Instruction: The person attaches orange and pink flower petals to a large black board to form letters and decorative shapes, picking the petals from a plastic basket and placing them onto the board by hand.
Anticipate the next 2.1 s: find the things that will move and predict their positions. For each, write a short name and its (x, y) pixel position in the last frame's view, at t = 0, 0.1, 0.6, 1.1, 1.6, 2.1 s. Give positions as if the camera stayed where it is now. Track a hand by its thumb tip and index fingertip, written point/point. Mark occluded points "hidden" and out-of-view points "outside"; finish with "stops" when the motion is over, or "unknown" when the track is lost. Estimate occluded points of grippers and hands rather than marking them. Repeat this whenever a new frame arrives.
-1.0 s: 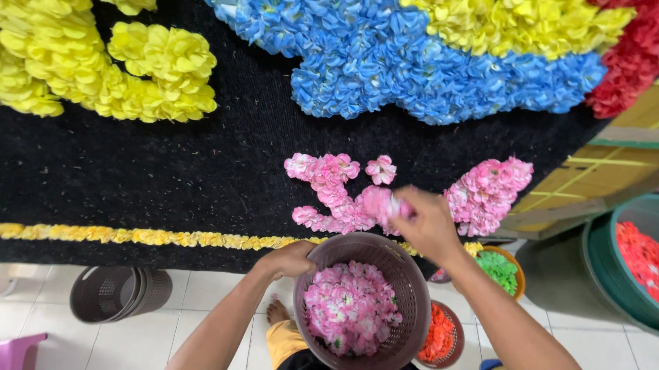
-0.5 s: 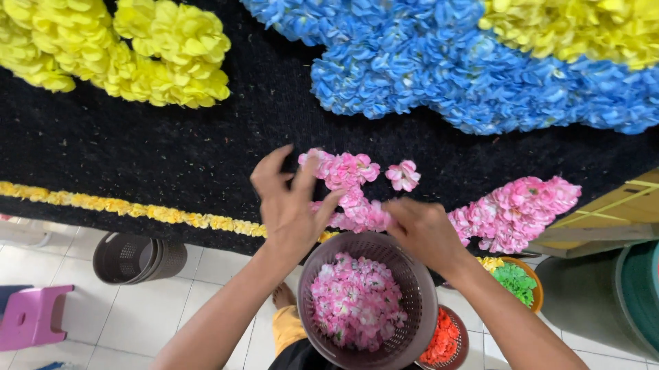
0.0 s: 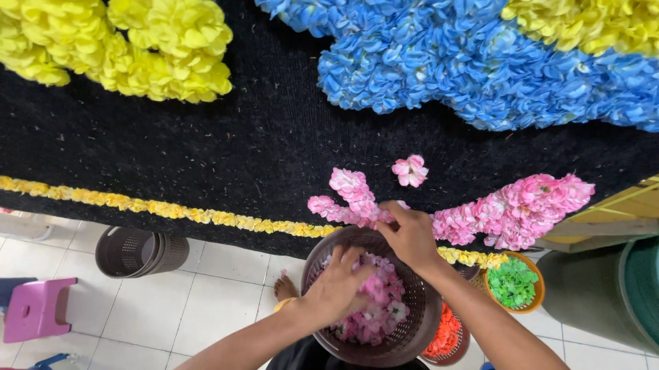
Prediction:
small bunch of pink petals: (385, 215) (373, 248) (356, 253) (358, 278) hidden hidden
large bunch of pink petals: (523, 211) (523, 211) (523, 211) (523, 211) (523, 211) (505, 223)
left hand: (363, 299)/(375, 272) (362, 290)/(358, 258) (345, 267)/(346, 271) (356, 204)/(360, 189) (352, 286)/(359, 268) (482, 205)/(506, 181)
right hand: (374, 226)/(379, 213) (377, 258)/(374, 251) (366, 260)/(364, 260) (369, 288)/(354, 260) (393, 276)/(381, 252) (477, 252)/(480, 242)

